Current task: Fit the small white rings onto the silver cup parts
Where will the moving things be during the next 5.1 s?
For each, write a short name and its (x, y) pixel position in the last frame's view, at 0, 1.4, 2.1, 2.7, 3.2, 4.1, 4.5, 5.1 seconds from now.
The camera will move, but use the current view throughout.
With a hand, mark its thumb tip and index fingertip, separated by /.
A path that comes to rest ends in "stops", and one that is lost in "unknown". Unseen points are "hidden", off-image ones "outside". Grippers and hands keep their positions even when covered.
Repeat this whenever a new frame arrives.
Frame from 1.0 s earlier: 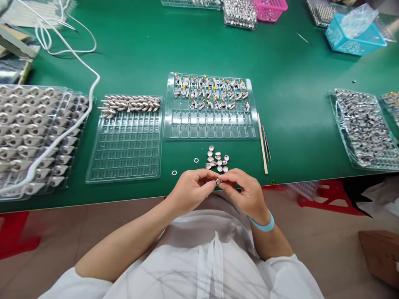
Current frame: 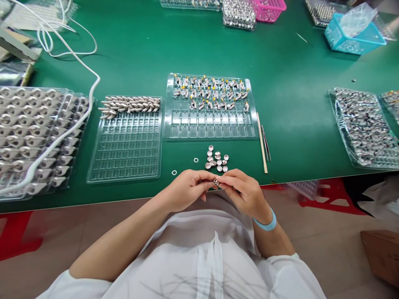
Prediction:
small silver earbud-shaped part: (216, 183) (217, 185) (224, 180) (220, 184) (219, 185) stops
left hand: (215, 184)/(223, 185) (219, 184)/(216, 191) (217, 185)/(227, 180) (212, 184)/(224, 180) (213, 188)/(221, 185) (212, 189)/(220, 187) stops

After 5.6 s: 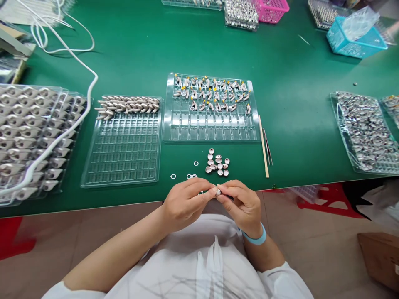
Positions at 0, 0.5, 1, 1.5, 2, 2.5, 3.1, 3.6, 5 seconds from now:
small silver earbud-shaped part: (218, 192) (217, 191) (217, 187) (217, 185) (219, 186) (222, 190) (220, 199) (218, 202) (217, 205)
left hand: (209, 195)/(222, 194) (210, 194)/(222, 189) (209, 190)/(222, 185) (209, 191)/(223, 183) (211, 191)/(225, 186) (212, 194)/(228, 188) (217, 203)/(223, 193) (219, 204)/(216, 195) (219, 205)/(216, 210)
right hand: (220, 198)/(218, 190) (221, 198)/(218, 192) (219, 192)/(216, 185) (217, 191)/(212, 184) (221, 192)/(214, 186) (223, 196)/(217, 190) (223, 204)/(217, 199) (222, 209)/(215, 199) (222, 212)/(217, 195)

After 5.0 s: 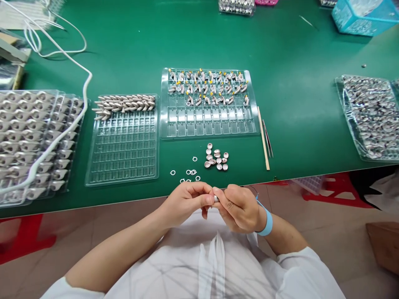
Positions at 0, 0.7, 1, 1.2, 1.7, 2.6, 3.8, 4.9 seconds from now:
small silver earbud-shaped part: (216, 199) (217, 193) (218, 195) (218, 194) (222, 190) (220, 188) (217, 181) (222, 184)
left hand: (217, 198)/(216, 204) (219, 194)/(215, 198) (220, 196)/(218, 199) (218, 195)/(218, 199) (217, 195)/(225, 183) (211, 194)/(228, 185) (210, 186)/(225, 174) (212, 187)/(223, 185)
right hand: (221, 206)/(215, 189) (220, 200)/(215, 184) (220, 200)/(212, 185) (222, 200)/(214, 189) (225, 194)/(219, 187) (222, 194)/(216, 185) (218, 187)/(214, 179) (225, 189)/(221, 178)

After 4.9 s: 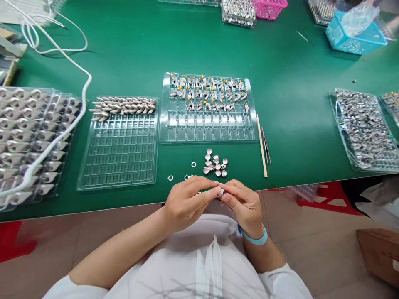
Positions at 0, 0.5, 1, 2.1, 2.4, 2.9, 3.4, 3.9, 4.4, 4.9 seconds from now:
left hand: (211, 194)/(222, 193) (210, 195)/(221, 193) (208, 197)/(221, 196) (208, 200)/(222, 201) (208, 199)/(221, 200) (206, 200)/(220, 200) (205, 198)/(219, 200) (205, 195)/(224, 192) stops
right hand: (223, 196)/(220, 186) (225, 195)/(220, 186) (223, 198)/(220, 189) (223, 204)/(219, 193) (223, 204)/(220, 192) (222, 204)/(220, 192) (222, 203)/(219, 192) (221, 200)/(218, 189) (216, 201)/(212, 186) (220, 200)/(213, 187)

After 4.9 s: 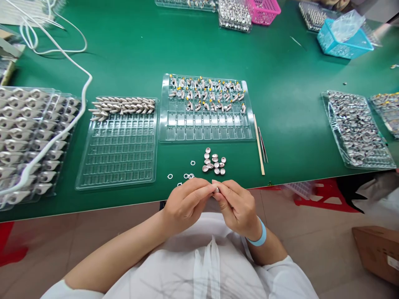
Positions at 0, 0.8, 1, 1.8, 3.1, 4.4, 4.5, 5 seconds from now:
small silver earbud-shaped part: (217, 190) (217, 192) (217, 190) (219, 184) (217, 196) (217, 201) (217, 203) (214, 200)
left hand: (208, 193)/(220, 188) (207, 195)/(218, 195) (208, 195)/(219, 194) (212, 188)/(215, 181) (217, 194)/(213, 203) (217, 206)/(223, 193) (217, 206)/(223, 193) (215, 202)/(220, 190)
right hand: (219, 197)/(212, 184) (218, 199)/(214, 184) (218, 198)/(213, 182) (222, 189)/(216, 177) (220, 203)/(214, 187) (222, 208)/(214, 197) (221, 209)/(215, 197) (218, 207)/(212, 193)

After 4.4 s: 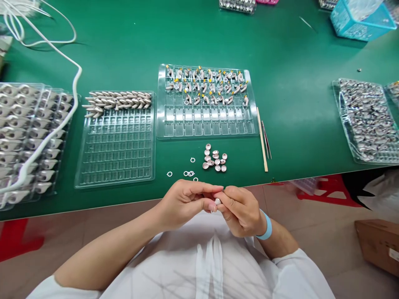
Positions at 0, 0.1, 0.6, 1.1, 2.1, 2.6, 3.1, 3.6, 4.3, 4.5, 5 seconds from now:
small silver earbud-shaped part: (218, 201) (217, 203) (214, 199) (220, 186) stops
left hand: (217, 205)/(224, 192) (217, 206)/(224, 192) (215, 202)/(221, 188) (218, 191)/(223, 171) (210, 188)/(222, 189) stops
right hand: (223, 208)/(214, 197) (222, 209)/(215, 197) (219, 207)/(212, 192) (224, 192)/(215, 180) (224, 193)/(218, 180) (226, 189)/(218, 181) (224, 192)/(219, 181) (227, 191)/(221, 182) (224, 193)/(222, 183) stops

